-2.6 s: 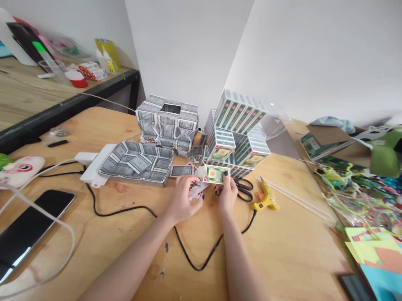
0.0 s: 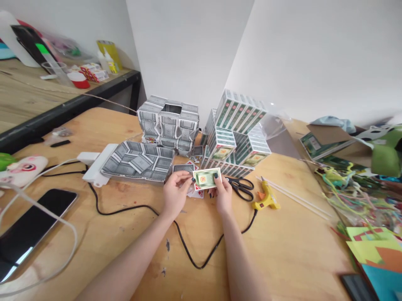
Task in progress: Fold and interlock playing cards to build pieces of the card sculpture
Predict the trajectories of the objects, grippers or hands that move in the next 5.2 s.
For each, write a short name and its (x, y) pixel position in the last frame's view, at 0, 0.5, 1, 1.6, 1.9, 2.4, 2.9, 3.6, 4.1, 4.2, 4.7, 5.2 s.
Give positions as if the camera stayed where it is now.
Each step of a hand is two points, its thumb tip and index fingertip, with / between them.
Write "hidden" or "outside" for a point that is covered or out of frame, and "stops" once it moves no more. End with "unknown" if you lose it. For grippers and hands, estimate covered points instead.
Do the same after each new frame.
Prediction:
left hand: (191, 179)/(188, 175) (192, 189)/(192, 176) (193, 188)/(193, 170) (190, 180)/(193, 178) (195, 183)/(199, 182) (193, 183)/(188, 169) (188, 187)/(191, 174) (189, 180)/(181, 168) (191, 188)/(190, 173) (189, 186)/(189, 172) (190, 182)/(194, 176) (192, 188)/(189, 171)

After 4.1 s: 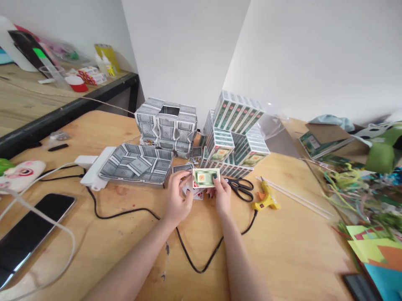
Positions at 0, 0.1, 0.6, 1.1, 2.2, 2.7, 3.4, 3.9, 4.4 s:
left hand: (190, 189)/(189, 174) (188, 188)/(188, 173) (189, 184)/(193, 177) (191, 189)/(188, 173) (195, 186)/(195, 174) (192, 184)/(187, 169) (189, 179)/(188, 169) (187, 182)/(190, 174) (189, 178)/(189, 172)

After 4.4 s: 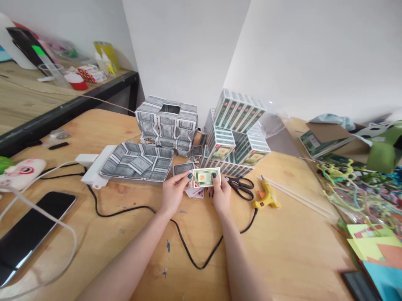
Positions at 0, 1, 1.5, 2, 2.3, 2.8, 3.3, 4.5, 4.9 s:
green playing card box: (206, 177) (203, 179) (202, 180) (202, 179) (203, 180) (205, 178) (208, 176) (206, 174) (162, 101)
left hand: (190, 177)/(189, 171) (186, 176)/(184, 170) (185, 177)/(183, 171) (184, 176)/(184, 171) (185, 176)/(184, 171) (187, 180)/(188, 170) (196, 185)/(192, 167) (193, 184)/(191, 170) (153, 115)/(156, 98)

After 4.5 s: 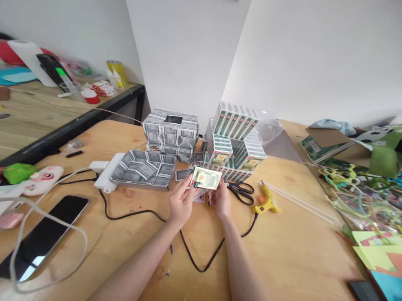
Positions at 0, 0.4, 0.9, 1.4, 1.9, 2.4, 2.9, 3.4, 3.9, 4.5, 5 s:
green playing card box: (207, 178) (166, 115) (175, 108) (178, 114) (176, 119) hidden hidden hidden hidden hidden hidden
joker playing card: hidden (197, 188) (197, 188) (198, 188) (199, 187) (198, 187) (206, 185) (200, 181) (199, 186) (208, 180) (208, 181)
gray-backed playing card: (183, 174) (183, 174) (183, 174) (183, 174) (183, 174) (183, 174) (183, 174) (187, 173) (193, 175) stops
left hand: (194, 188)/(192, 175) (158, 127)/(161, 112) (167, 107)/(173, 100) (171, 112)/(178, 109) (168, 116)/(170, 115) (173, 119)/(173, 118) (205, 189)/(207, 176) (199, 187)/(198, 174) (188, 180)/(194, 175) (192, 183)/(194, 173) (194, 182)/(192, 172)

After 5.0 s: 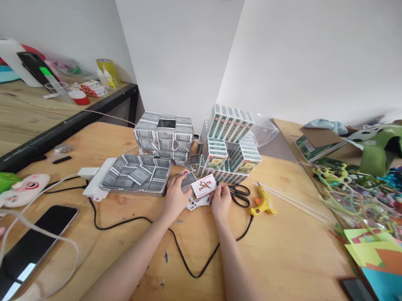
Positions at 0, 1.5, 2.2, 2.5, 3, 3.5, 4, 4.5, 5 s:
joker playing card: (203, 186) (209, 179) (196, 186) (202, 183) (207, 183) stops
pile of loose playing cards: (199, 201) (191, 209) stops
left hand: (189, 187)/(187, 176) (194, 190)/(193, 182) (181, 181)/(181, 180) (185, 182)/(184, 176) (189, 182)/(190, 187) stops
right hand: (219, 184)/(216, 189) (217, 183)/(218, 183) (196, 192)/(196, 194) (200, 189)/(201, 190) (202, 186)/(204, 191) stops

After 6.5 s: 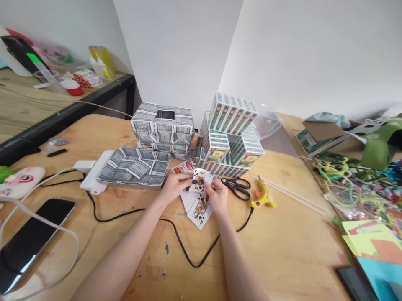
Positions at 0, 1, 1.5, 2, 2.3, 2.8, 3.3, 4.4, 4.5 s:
left hand: (196, 181)/(197, 178) (193, 176)/(194, 181) (193, 178)/(193, 181) (191, 178)/(189, 183) (188, 177)/(188, 182) (192, 181)/(191, 186) (196, 186)/(195, 192) stops
right hand: (205, 181)/(206, 187) (204, 181)/(205, 186) (203, 181)/(205, 186) (201, 181)/(202, 185) (203, 181)/(198, 179) (207, 182)/(201, 182) (210, 182)/(209, 174) (214, 182)/(211, 182) (212, 182)/(210, 180)

